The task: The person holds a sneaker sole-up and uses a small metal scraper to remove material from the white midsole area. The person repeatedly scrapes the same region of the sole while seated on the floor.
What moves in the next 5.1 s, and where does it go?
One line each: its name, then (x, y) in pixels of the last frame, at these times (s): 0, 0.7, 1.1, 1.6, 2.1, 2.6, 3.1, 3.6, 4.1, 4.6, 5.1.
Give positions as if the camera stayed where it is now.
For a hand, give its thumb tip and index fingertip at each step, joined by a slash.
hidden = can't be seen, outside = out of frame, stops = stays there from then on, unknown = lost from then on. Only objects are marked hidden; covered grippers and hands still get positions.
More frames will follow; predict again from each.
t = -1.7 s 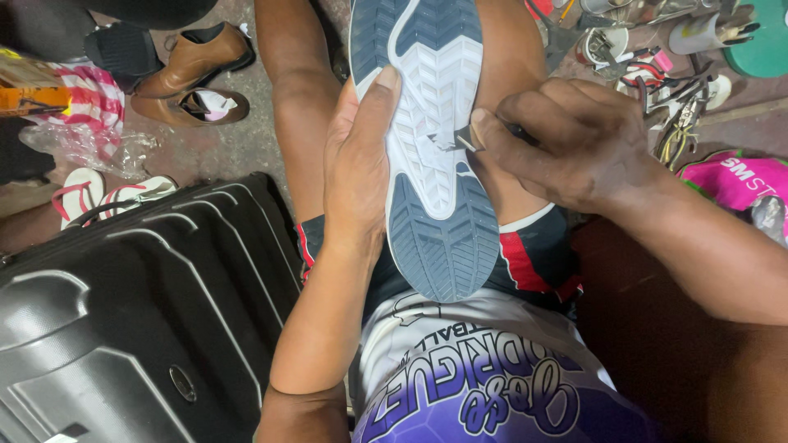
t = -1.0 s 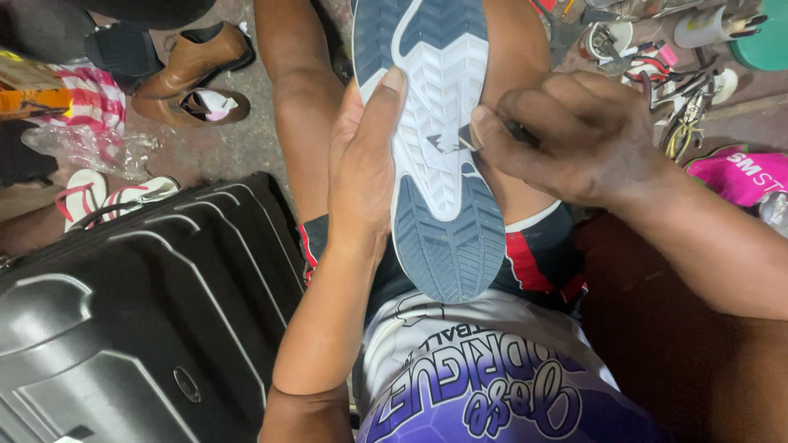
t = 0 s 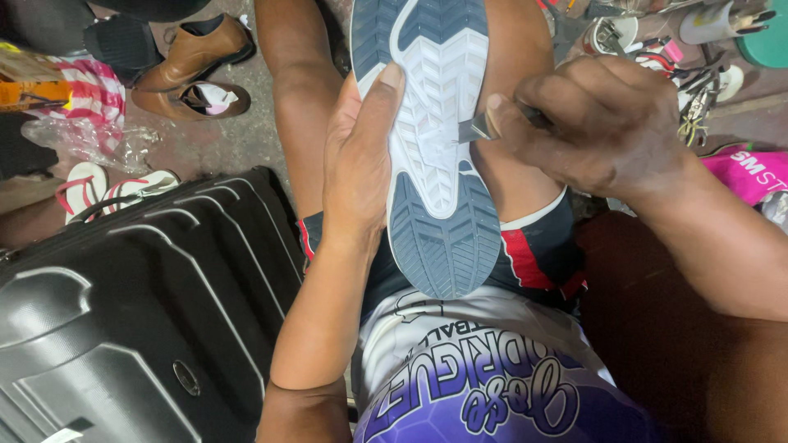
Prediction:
sneaker with white and blue-gray sole: (433, 96) (473, 85) (504, 44) (499, 36) (487, 55) (485, 56) (472, 60) (466, 63) (464, 64) (475, 63) (476, 62)
small metal scraper blade: (488, 126) (647, 28) (550, 113) (542, 110) (531, 135) (527, 138) (517, 138) (515, 140) (516, 140) (526, 137) (527, 136)
left hand: (388, 75)/(409, 48) (435, 65)/(451, 42) (472, 129)/(449, 67) (457, 107)/(448, 88) (442, 125)/(426, 113) (443, 125)/(429, 113) (432, 128)/(418, 123) (425, 134)/(417, 128) (417, 142)/(414, 133) (435, 143)/(422, 105) (444, 122)/(426, 110)
right hand: (501, 123)/(488, 107) (616, 59)/(601, 28) (568, 23)/(558, 10) (560, 29)/(546, 25) (536, 67)/(538, 50) (534, 68)/(536, 45) (519, 70)/(522, 51) (512, 72)/(519, 52) (510, 75)/(519, 50) (521, 70)/(525, 53) (525, 70)/(527, 53)

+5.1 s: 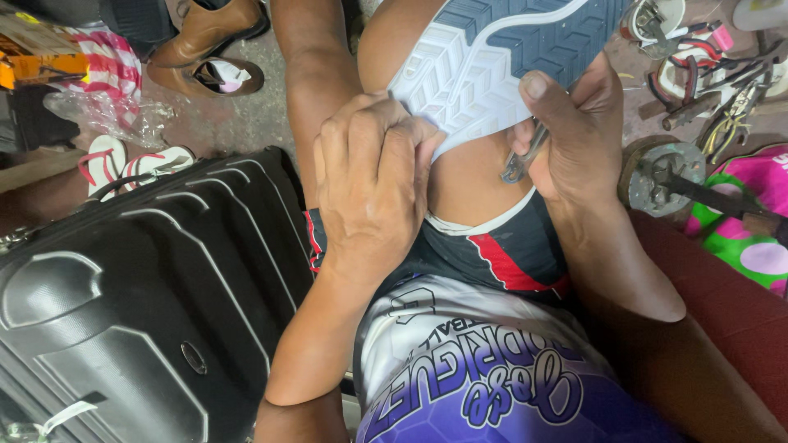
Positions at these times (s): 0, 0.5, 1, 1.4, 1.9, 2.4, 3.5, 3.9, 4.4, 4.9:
sneaker with white and blue-gray sole: (478, 71) (466, 82) (458, 80) (456, 79) (463, 77) (467, 79) (475, 79) (480, 81) (487, 82) (491, 77)
small metal scraper blade: (528, 150) (550, 129) (485, 156) (476, 153) (479, 152) (473, 150) (477, 149) (480, 151) (487, 150) (523, 167)
left hand: (440, 134)/(420, 122) (428, 144)/(405, 136) (426, 147)/(405, 146) (426, 151)/(408, 144) (428, 146)/(407, 139) (430, 145)/(413, 139) (439, 147)/(419, 137) (442, 152)/(425, 142) (442, 145)/(424, 138) (462, 156)/(433, 138)
right hand: (530, 81)/(535, 62) (594, 58)/(553, 63) (486, 168)/(502, 163) (480, 165)/(498, 155) (494, 169)/(501, 166) (489, 171)/(495, 165) (486, 167)/(490, 158) (497, 177)/(501, 169) (497, 173)/(514, 174) (523, 182)/(538, 165)

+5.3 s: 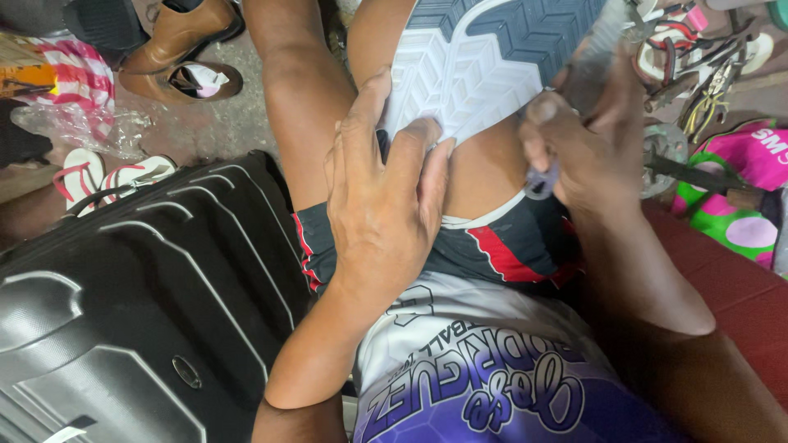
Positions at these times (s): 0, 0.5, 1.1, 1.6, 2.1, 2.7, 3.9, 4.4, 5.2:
sneaker with white and blue-gray sole: (465, 64) (455, 65) (456, 69) (458, 69) (414, 47) (414, 44) (415, 41) (421, 44) (428, 47)
small metal scraper blade: (569, 117) (534, 122) (541, 112) (541, 110) (516, 114) (468, 114) (471, 111) (475, 118) (475, 118)
left hand: (444, 148)/(426, 126) (435, 137)/(415, 124) (385, 129)/(379, 130) (404, 175)/(377, 122) (343, 150)/(333, 107) (362, 154)/(341, 116) (385, 155)/(356, 120) (383, 155)/(357, 121) (390, 157)/(366, 119)
right hand: (532, 86)/(566, 53) (484, 92)/(501, 69) (493, 88)/(508, 68) (504, 79)/(515, 51) (519, 128)/(501, 118) (452, 127)/(492, 98) (458, 125)/(493, 104) (460, 135)/(493, 109) (463, 135)/(496, 108)

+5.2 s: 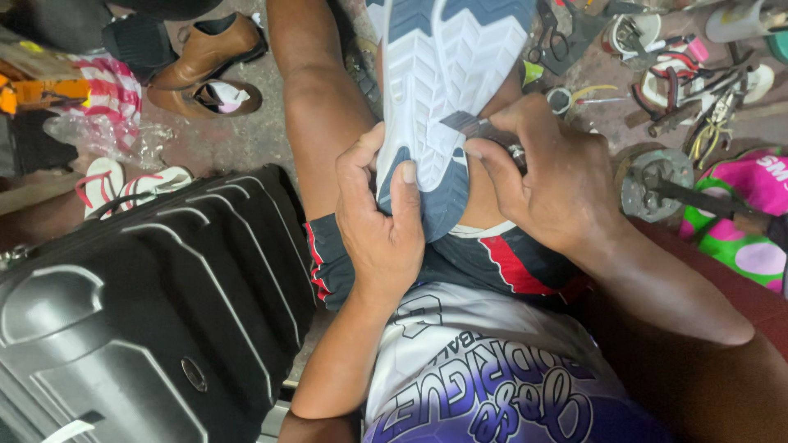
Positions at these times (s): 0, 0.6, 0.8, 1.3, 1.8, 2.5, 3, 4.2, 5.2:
sneaker with white and blue-gray sole: (443, 64) (446, 65) (443, 66) (447, 67) (448, 67) (457, 67) (464, 70) stops
small metal scraper blade: (486, 130) (486, 133) (487, 137) (490, 138) (491, 136) (489, 138) (494, 147) (489, 144) (491, 152)
right hand: (475, 146)/(506, 121) (473, 149)/(506, 124) (475, 155)/(507, 131) (477, 155)/(510, 130) (486, 157)/(520, 130) (481, 154)/(516, 128) (484, 161)/(515, 134) (480, 158)/(510, 135) (480, 170)/(511, 146)

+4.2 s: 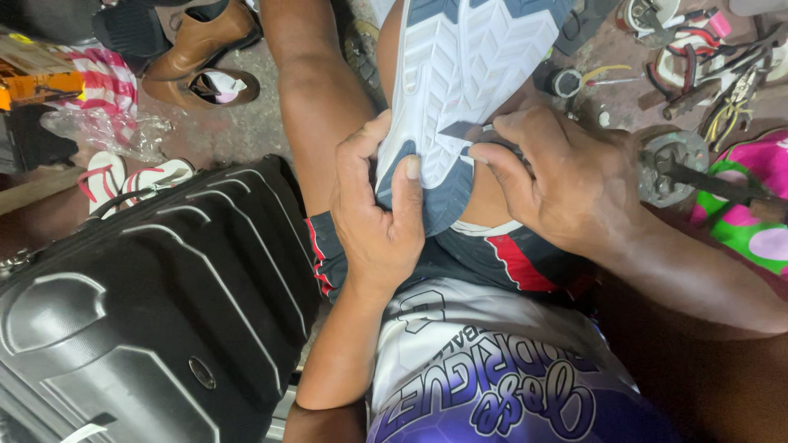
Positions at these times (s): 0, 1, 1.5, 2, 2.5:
right hand: (477, 149)/(509, 125) (479, 161)/(511, 137) (480, 160)/(509, 140) (479, 161)/(513, 141) (475, 157)/(505, 134)

